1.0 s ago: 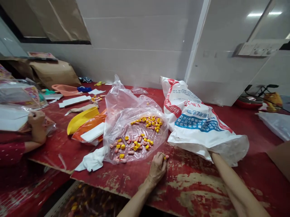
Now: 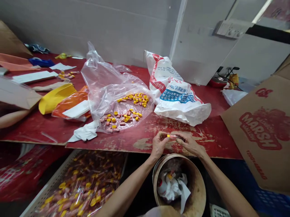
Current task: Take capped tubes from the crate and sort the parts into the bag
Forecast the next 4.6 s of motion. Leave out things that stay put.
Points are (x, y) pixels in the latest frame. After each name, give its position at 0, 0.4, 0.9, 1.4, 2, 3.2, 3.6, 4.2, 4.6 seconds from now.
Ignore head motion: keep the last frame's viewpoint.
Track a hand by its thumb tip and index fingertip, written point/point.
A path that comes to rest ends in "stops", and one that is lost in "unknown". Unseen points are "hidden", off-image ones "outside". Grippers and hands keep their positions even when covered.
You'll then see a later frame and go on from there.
clear plastic tube: (176, 137) (170, 136) hidden hidden hidden hidden hidden hidden hidden
yellow cap with pink tip: hidden hidden hidden hidden hidden hidden (135, 122) (170, 131) (170, 135)
left hand: (170, 137)/(168, 135) (166, 137)/(168, 132) (153, 136)/(156, 132) (166, 137)/(167, 132) (98, 180)/(101, 177) (133, 102)/(134, 100) (139, 120)/(136, 119) (170, 133)/(168, 130) (171, 137)/(172, 134)
right hand: (176, 139)/(172, 136) (167, 135)/(167, 137) (177, 140)/(179, 142) (170, 138)/(169, 140) (188, 117)/(189, 118) unknown

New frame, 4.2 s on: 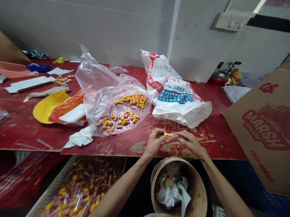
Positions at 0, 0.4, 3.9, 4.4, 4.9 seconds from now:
clear plastic tube: (175, 136) (171, 140) hidden hidden hidden
left hand: (167, 136)/(165, 134) (168, 140)/(169, 137) outside (119, 128)/(122, 125) (134, 98)/(132, 97)
right hand: (179, 139)/(175, 134) (169, 141)/(167, 138) unknown

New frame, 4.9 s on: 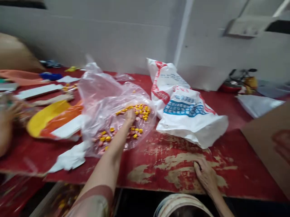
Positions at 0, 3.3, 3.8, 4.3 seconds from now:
yellow cap with pink tip: hidden hidden (162, 153) (156, 156)
left hand: (138, 109)/(136, 107) (167, 155)/(162, 153) (165, 157)/(161, 156) (158, 158)/(158, 155)

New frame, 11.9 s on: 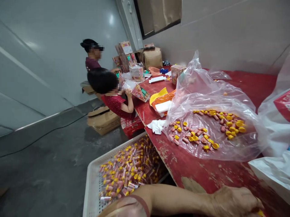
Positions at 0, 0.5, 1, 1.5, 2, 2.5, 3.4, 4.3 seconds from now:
yellow cap with pink tip: (261, 213) (261, 214) (260, 212) outside outside outside outside hidden
left hand: outside outside/(265, 211) (256, 214)/(267, 216) outside outside outside outside outside

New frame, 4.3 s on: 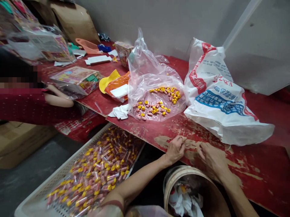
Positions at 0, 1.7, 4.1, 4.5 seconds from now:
yellow cap with pink tip: hidden hidden (179, 128) (193, 144)
left hand: (184, 146)/(190, 140) (153, 96)/(156, 97) (179, 130)/(179, 131) (194, 147)/(190, 143)
right hand: (198, 149)/(198, 151) (215, 134)/(214, 133) (234, 140)/(234, 140) (211, 148)/(210, 143)

